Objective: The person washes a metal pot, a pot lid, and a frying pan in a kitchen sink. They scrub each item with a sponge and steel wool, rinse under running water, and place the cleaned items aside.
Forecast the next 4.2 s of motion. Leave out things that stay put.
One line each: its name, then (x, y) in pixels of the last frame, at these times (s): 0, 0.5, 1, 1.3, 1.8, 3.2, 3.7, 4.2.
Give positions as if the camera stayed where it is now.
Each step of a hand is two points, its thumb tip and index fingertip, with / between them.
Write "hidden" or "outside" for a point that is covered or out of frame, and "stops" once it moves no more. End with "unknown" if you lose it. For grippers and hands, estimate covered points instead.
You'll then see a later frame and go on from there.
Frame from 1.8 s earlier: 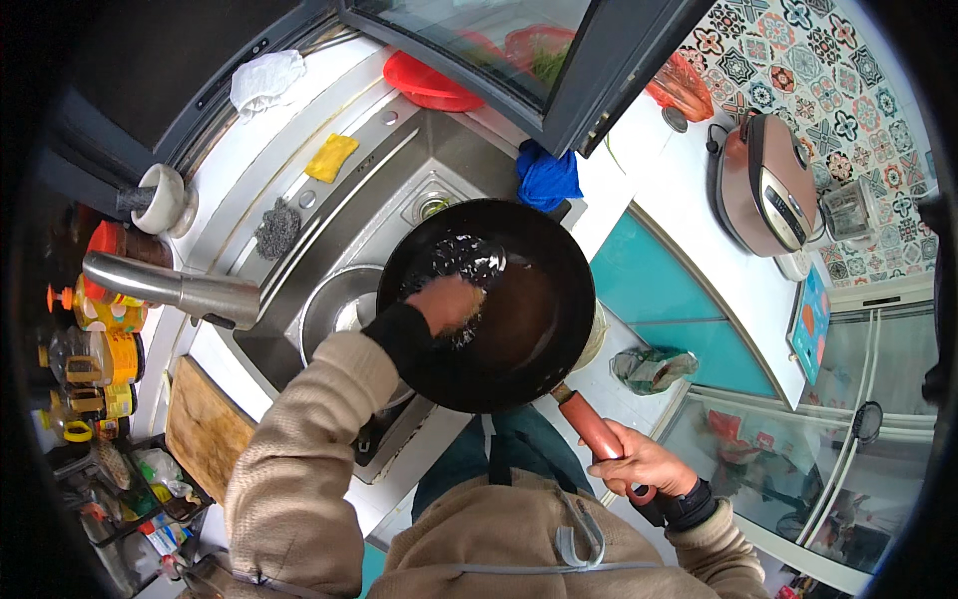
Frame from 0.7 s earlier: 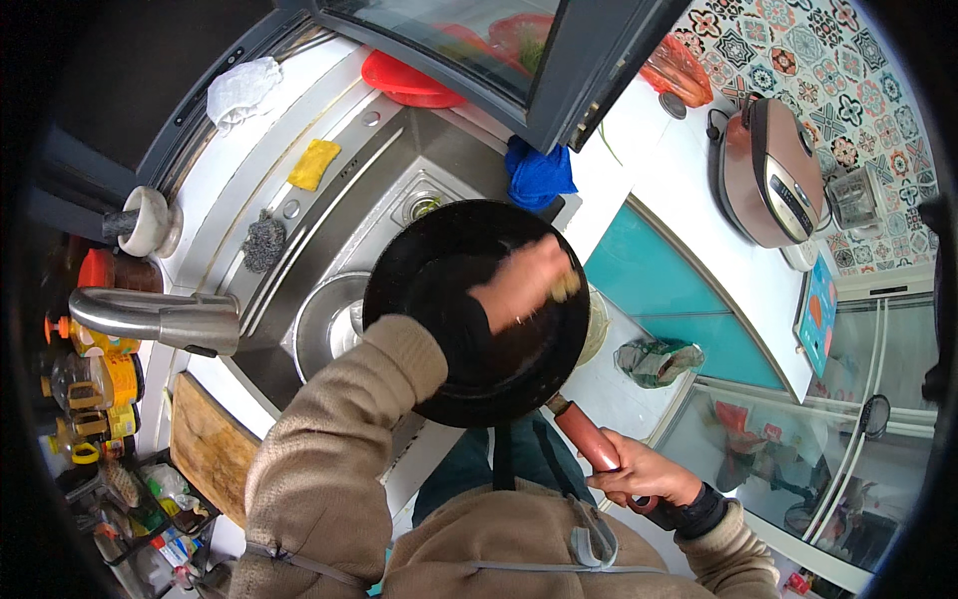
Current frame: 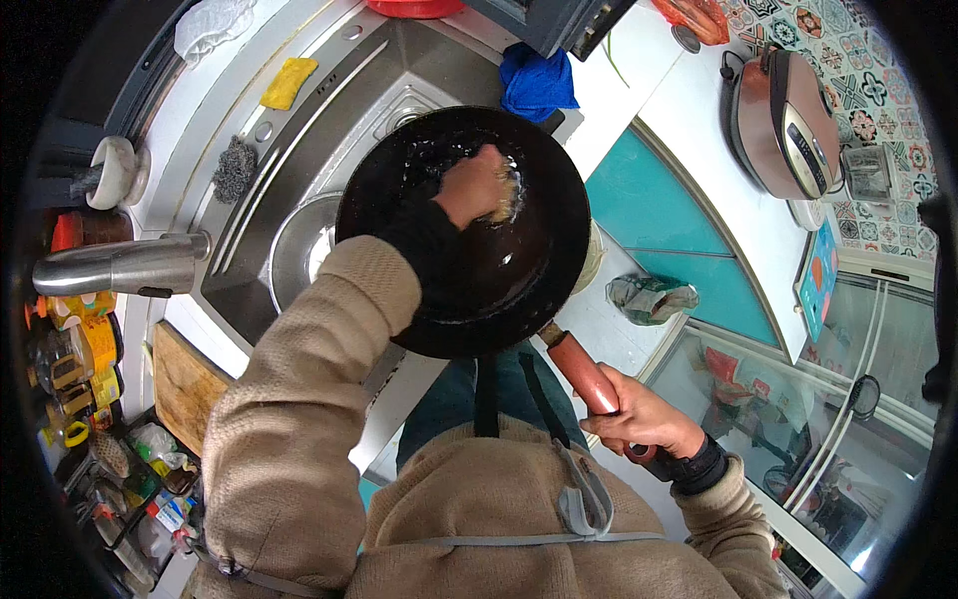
black wok with red-brown handle: (464, 231) (461, 230) (459, 232) (457, 232) (461, 227) (430, 107) (442, 212) (458, 249)
tan scrubbing sponge: (501, 199) (484, 350) (567, 292) (431, 337) (533, 240) (382, 242) (316, 285) (292, 290)
left hand: (494, 183)/(492, 166) (482, 354)/(474, 348) (567, 291)/(560, 293) (422, 331)/(431, 328) (526, 241)/(519, 236) (384, 249)/(380, 239) (319, 292)/(316, 286) (292, 296)/(287, 289)
right hand: (584, 426)/(581, 391) (576, 433)/(574, 400) (575, 435)/(576, 400) (575, 432)/(576, 398) (574, 427)/(571, 393) (617, 286)/(609, 248) (640, 320)/(629, 289) (634, 341)/(630, 315)

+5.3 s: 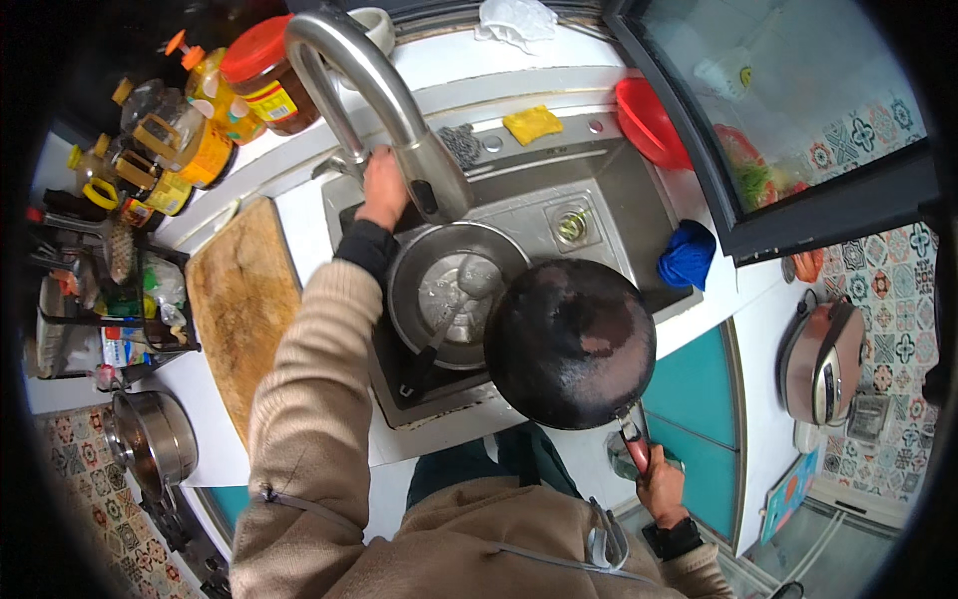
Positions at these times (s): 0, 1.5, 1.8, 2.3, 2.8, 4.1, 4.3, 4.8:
black wok with red-brown handle: (570, 343) (555, 341) (524, 294) (467, 286) (443, 261) (526, 275) (539, 237) (566, 258)
left hand: (407, 171)/(408, 159) (359, 247)/(345, 225) (331, 167)/(324, 165) (321, 168)/(319, 178) (317, 152)/(317, 155) (599, 431)/(611, 430) (608, 395)/(619, 396) (632, 418)/(637, 415)
right hand: (641, 474)/(653, 457) (640, 481)/(648, 458) (583, 506)/(583, 483) (544, 505)/(543, 475) (541, 480)/(531, 452) (584, 477)/(576, 463) (587, 441)/(579, 424) (603, 462)/(595, 444)

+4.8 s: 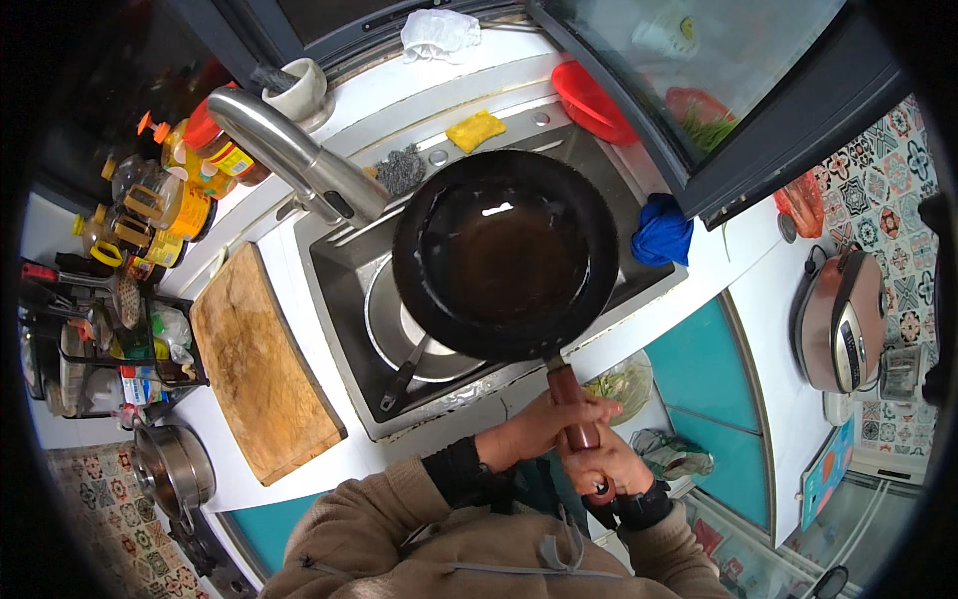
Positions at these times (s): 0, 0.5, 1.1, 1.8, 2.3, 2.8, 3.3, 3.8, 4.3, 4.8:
black wok with red-brown handle: (504, 255) (571, 227) (578, 251) (578, 250) (578, 255) (640, 339) (460, 514) outside outside (181, 578)
left hand: (600, 414)/(613, 411) (669, 382)/(672, 390) (678, 414)/(679, 419) (665, 416)/(668, 420) (665, 421)/(665, 427) (726, 487)/(742, 467) (671, 556)/(688, 546) outside outside outside
right hand: (571, 464)/(564, 446) (641, 428)/(652, 395) (648, 460)/(661, 415) (630, 460)/(643, 424) (631, 462)/(642, 427) (700, 497)/(703, 463) outside/(616, 568) outside outside (207, 574)/(204, 568)

